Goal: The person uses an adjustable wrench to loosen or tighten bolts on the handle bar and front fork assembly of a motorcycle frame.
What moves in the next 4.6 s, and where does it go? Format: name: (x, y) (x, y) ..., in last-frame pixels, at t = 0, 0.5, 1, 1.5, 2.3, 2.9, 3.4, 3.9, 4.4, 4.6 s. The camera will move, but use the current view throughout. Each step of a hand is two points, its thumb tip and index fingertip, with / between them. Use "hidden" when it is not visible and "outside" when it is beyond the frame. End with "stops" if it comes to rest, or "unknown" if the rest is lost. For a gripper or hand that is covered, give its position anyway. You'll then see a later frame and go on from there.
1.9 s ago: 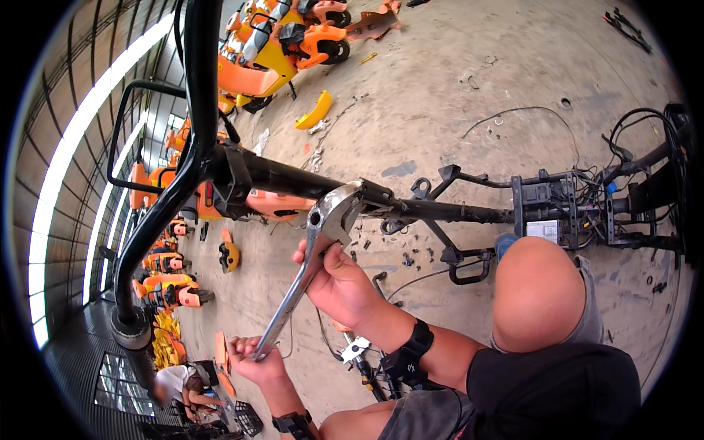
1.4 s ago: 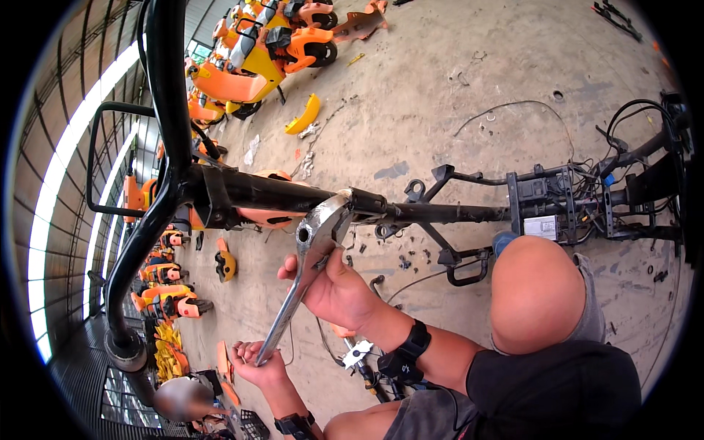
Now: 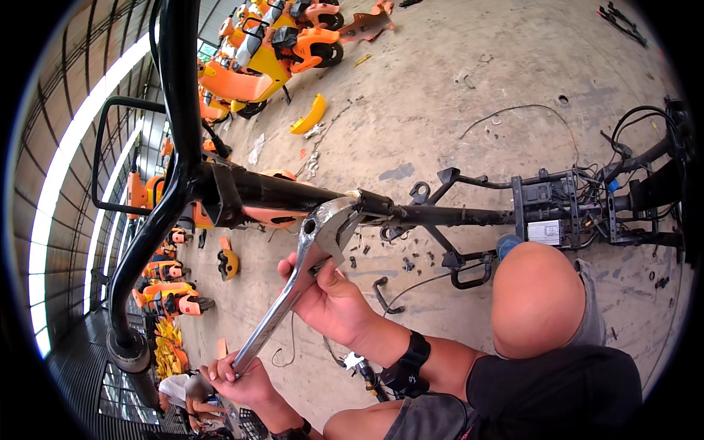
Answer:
silver adjustable wrench: (296, 286) (291, 291) (283, 301) (294, 295) (314, 281) (330, 285) (340, 286) (335, 282) (327, 284) (329, 282)
left hand: (203, 366)/(217, 378) (181, 387)/(193, 399) (169, 405)/(188, 426) (199, 400)/(216, 411) (258, 349)/(267, 350) (286, 361)/(299, 363) (338, 367)/(332, 369) (326, 361)/(323, 367) (314, 361)/(312, 357) (314, 360)/(312, 356)
right hand: (335, 262)/(298, 254) (330, 263)/(293, 258) (330, 262)/(290, 261) (333, 264)/(297, 266) (339, 260)/(311, 265) (351, 263)/(316, 273) (359, 262)/(322, 277) (355, 262)/(318, 276) (356, 259)/(323, 259) (358, 254)/(321, 264)

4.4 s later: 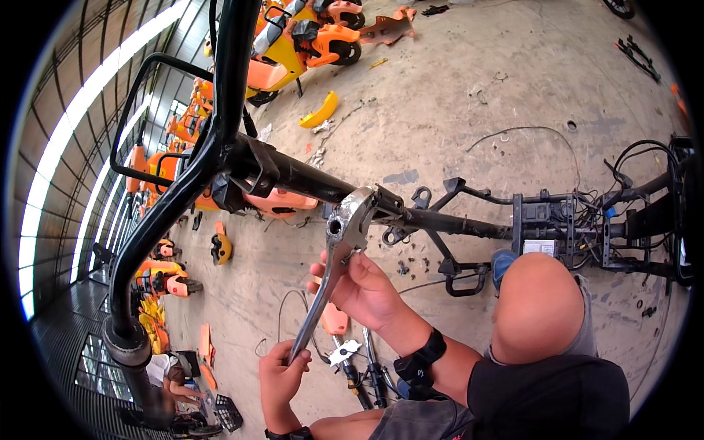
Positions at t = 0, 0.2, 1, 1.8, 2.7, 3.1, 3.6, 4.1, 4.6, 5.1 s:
silver adjustable wrench: (330, 275) (331, 274) (323, 273) (327, 278) (328, 280) (331, 282) (330, 283) (330, 285) (328, 298) (312, 313)
left hand: (306, 351)/(304, 347) (305, 351)/(303, 346) (296, 348)/(293, 344) (267, 363)/(301, 350) (256, 348)/(262, 347) (261, 348)/(268, 348) (256, 353)/(267, 355) (257, 360)/(266, 362) (245, 362)/(254, 369) (249, 354)/(259, 361)
right hand: (364, 253)/(331, 249) (366, 248)/(328, 254) (365, 250)/(323, 247) (363, 249)/(327, 241) (368, 243)/(325, 249) (372, 239)/(330, 247) (368, 240)/(330, 246) (368, 240)/(327, 250) (377, 239)/(338, 248) (324, 303)/(297, 292)

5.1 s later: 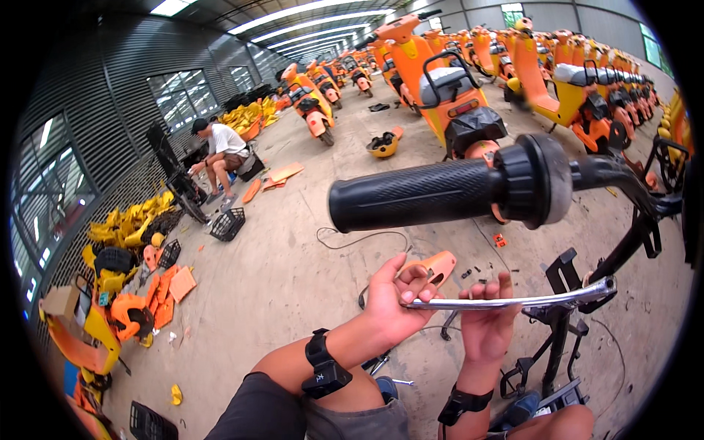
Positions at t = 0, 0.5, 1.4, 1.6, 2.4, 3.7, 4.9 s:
right hand: (527, 307)/(512, 275) (479, 306)/(467, 286) (488, 314)/(474, 305) (501, 316)/(478, 306) (492, 311)/(488, 307) (495, 317)/(484, 310) (500, 314)/(476, 305)

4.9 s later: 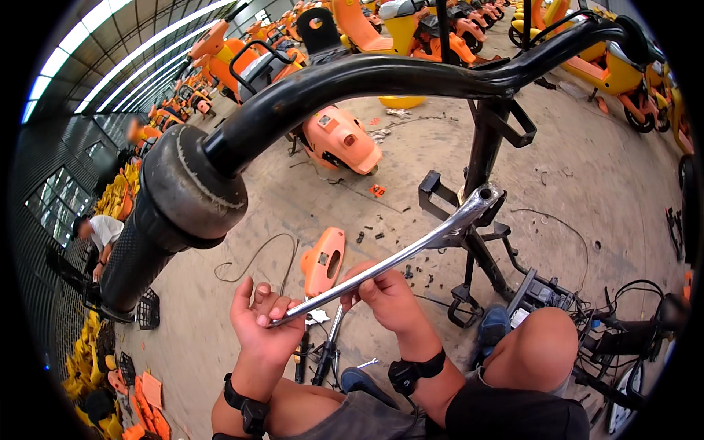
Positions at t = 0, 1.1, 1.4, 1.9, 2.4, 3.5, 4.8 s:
silver adjustable wrench: (391, 263) (387, 268) (385, 268) (387, 266) (385, 263) (398, 253) (427, 263)
black handlebar with stem: (493, 82) (497, 90) (496, 87) (499, 90) (494, 88) (489, 91) (429, 89)
left hand: (248, 280)/(257, 294) (213, 288)/(225, 295) (196, 295)/(213, 300) (161, 311)/(188, 248) (159, 301)/(158, 241) (174, 386)/(228, 269) (249, 431)/(256, 368)
right hand: (367, 287)/(344, 287) (358, 289)/(328, 292) (358, 289)/(324, 294) (365, 289)/(320, 298) (368, 287)/(309, 311) (373, 272)/(311, 313) (462, 236)/(423, 225)

